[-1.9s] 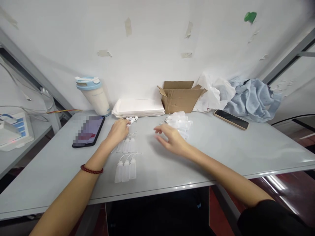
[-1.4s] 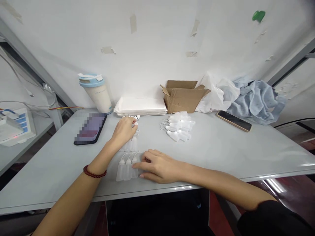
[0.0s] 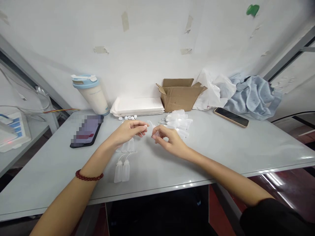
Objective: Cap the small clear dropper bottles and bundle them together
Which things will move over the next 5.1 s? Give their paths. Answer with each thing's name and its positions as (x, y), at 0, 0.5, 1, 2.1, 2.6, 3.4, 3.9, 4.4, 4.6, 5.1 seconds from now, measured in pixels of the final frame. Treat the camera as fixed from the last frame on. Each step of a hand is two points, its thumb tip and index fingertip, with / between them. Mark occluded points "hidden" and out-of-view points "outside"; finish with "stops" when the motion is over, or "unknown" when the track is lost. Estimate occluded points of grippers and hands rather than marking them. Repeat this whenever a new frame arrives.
small white bottle cap: (146, 127) (149, 130) (151, 132) (152, 132) stops
left hand: (148, 127)/(150, 128) (151, 129)/(149, 139) (154, 131)/(148, 140) (157, 134)/(157, 135) (156, 133)/(156, 136) (153, 127)/(150, 136) (155, 127)/(151, 136) (156, 128)/(150, 139) (156, 130)/(151, 139) (157, 130)/(154, 139)
right hand: (155, 137)/(153, 137) (155, 138)/(155, 138) (157, 133)/(158, 133) (159, 128)/(162, 130) (158, 128)/(162, 130) (156, 131)/(155, 130) (157, 129)/(156, 131) (158, 128)/(156, 131) (159, 125)/(168, 134) (159, 124)/(170, 133)

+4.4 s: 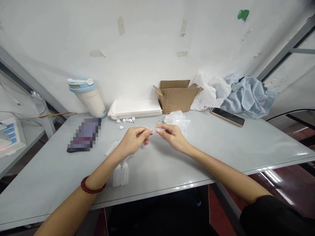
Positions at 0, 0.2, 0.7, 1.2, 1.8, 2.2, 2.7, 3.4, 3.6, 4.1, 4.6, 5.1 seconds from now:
small clear dropper bottle: (158, 131) (159, 132) (158, 132) (157, 133) (159, 136) (158, 131) (166, 121) (171, 121) (170, 122) hidden hidden hidden
small clear dropper bottle: (125, 174) (125, 174) (125, 174) (125, 174) (125, 174) (125, 174) (125, 174) (125, 174) (125, 174) (125, 175) (125, 175) (138, 167)
small white bottle cap: (151, 131) (151, 131) (151, 131) (152, 132) (152, 135) (152, 131) (160, 121) (166, 121) (165, 121) hidden hidden hidden
small white bottle cap: (122, 127) (122, 127) (122, 127) (122, 127) (122, 127) (122, 127) (122, 127) (124, 129) (127, 126) (135, 127) (137, 127) (137, 129)
left hand: (153, 130)/(148, 141) (154, 132)/(150, 141) (155, 132)/(152, 141) (153, 131)/(148, 143) (153, 134)/(151, 141) (146, 129)/(145, 133) (120, 127)/(120, 124) (123, 130)/(126, 126) (128, 126)/(131, 124) (139, 127)/(141, 125) (140, 127)/(142, 125) (143, 128)/(143, 127)
right hand: (156, 130)/(154, 132) (157, 127)/(166, 135) (157, 126)/(167, 134) (155, 133)/(153, 135) (154, 129)/(163, 138) (156, 129)/(157, 131) (163, 122)/(167, 121) (169, 121)/(169, 120) (166, 122)/(165, 121) (132, 190)/(124, 173) (128, 193)/(123, 176) (135, 176)/(137, 168)

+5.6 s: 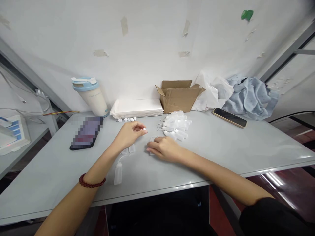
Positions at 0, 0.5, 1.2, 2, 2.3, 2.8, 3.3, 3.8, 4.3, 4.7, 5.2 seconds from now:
small clear dropper bottle: (152, 151) (155, 137) (157, 135) (157, 136) (160, 136) (161, 135) (160, 136) (157, 132) stops
small white bottle cap: (145, 130) (146, 129) (149, 130) (149, 132) (152, 133) stops
left hand: (149, 131)/(146, 130) (149, 130)/(147, 127) (151, 131)/(151, 130) (154, 131)/(151, 135) (155, 131)/(152, 133) (156, 131)/(154, 136) (157, 137)/(158, 135) (155, 128)/(148, 138) (155, 132)/(153, 134) (155, 131)/(151, 139) (155, 133)/(150, 143)
right hand: (147, 150)/(150, 149) (154, 138)/(149, 137) (158, 135)/(154, 141) (155, 134)/(155, 138) (156, 131)/(162, 132) (157, 131)/(163, 133) (157, 133)/(161, 134) (155, 131)/(154, 132) (157, 126)/(165, 135) (157, 127)/(160, 135) (157, 125)/(166, 134)

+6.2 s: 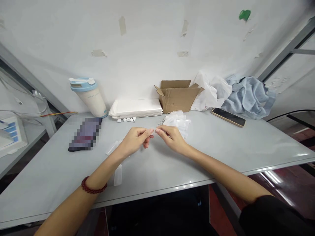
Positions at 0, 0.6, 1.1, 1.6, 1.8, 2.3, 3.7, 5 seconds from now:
small clear dropper bottle: (157, 132) (162, 136) (159, 131) (166, 130) (166, 130) (165, 130) (167, 130) hidden
small clear dropper bottle: hidden hidden (131, 147) (131, 147) (131, 147) (131, 147) (148, 141) (155, 133)
small white bottle cap: (152, 132) (155, 136) (153, 134) (160, 130) (160, 130) (159, 129) (161, 129) hidden
small white bottle cap: hidden hidden hidden (120, 120) (121, 120) (130, 125) (138, 124) (143, 127)
left hand: (155, 129)/(148, 143) (157, 137)/(154, 144) (133, 124)/(136, 124) (119, 123)/(123, 121) (120, 124)/(123, 122) (132, 126)/(132, 124) (142, 122)/(140, 125) (147, 127)/(145, 132)
right hand: (156, 129)/(157, 137) (156, 134)/(166, 137) (158, 131)/(158, 129) (165, 129)/(163, 129) (165, 130)/(164, 130) (162, 130)/(161, 129) (148, 143)/(146, 142) (154, 133)/(156, 133)

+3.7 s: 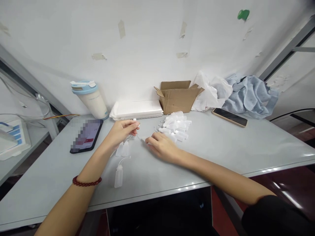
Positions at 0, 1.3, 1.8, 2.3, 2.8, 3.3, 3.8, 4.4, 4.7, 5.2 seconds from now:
small clear dropper bottle: (148, 142) (155, 135) stops
small white bottle cap: (138, 126) (143, 129) (143, 131) (146, 131) (146, 130) (146, 131) stops
left hand: (142, 124)/(141, 127) (147, 128)/(145, 134) (147, 129)/(142, 138) (149, 132)/(149, 133) (148, 126)/(146, 135) (149, 132)/(149, 135) (150, 130)/(148, 135) (151, 132)/(146, 140) (155, 133)/(150, 137) (153, 130)/(149, 142)
right hand: (148, 144)/(146, 143) (154, 134)/(156, 134) (154, 135)/(155, 136) (155, 131)/(157, 133) (155, 130)/(157, 132) (156, 128)/(158, 132) (153, 133)/(153, 130) (154, 133)/(153, 134) (155, 127)/(159, 137) (154, 133)/(152, 133)

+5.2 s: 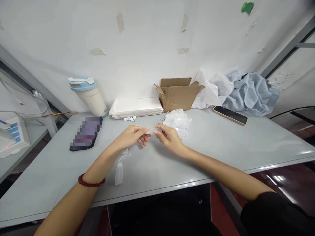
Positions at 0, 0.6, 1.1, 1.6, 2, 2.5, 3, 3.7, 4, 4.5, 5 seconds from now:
small clear dropper bottle: (156, 131) (157, 134) (155, 134) (160, 124) (163, 125) (163, 124) (161, 125) hidden hidden hidden hidden
small clear dropper bottle: (125, 151) (125, 151) (125, 151) (125, 151) (125, 151) (125, 151) (125, 151) (121, 148) (132, 146) (153, 128) (154, 126)
small white bottle cap: (149, 130) (150, 132) (148, 132) (154, 122) (158, 125) (157, 124) (155, 125) hidden hidden hidden hidden
small white bottle cap: hidden hidden hidden hidden hidden (128, 120) (128, 124) (132, 119) (133, 118) (134, 121) (145, 127)
left hand: (153, 128)/(149, 139) (152, 131)/(147, 142) (151, 131)/(149, 137) (122, 122)/(124, 116) (124, 123)/(129, 118) (126, 125)/(130, 121) (129, 125)/(131, 125) (132, 119)/(133, 120) (133, 119)/(133, 119) (137, 120)/(136, 120) (147, 128)/(147, 125)
right hand: (154, 131)/(152, 131) (154, 127)/(159, 135) (153, 128)/(155, 137) (159, 126)/(157, 121) (163, 125)/(160, 124) (160, 127)/(159, 125) (148, 142)/(145, 138) (128, 152)/(125, 148) (132, 151)/(133, 149) (156, 129)/(154, 130) (159, 123)/(161, 123)

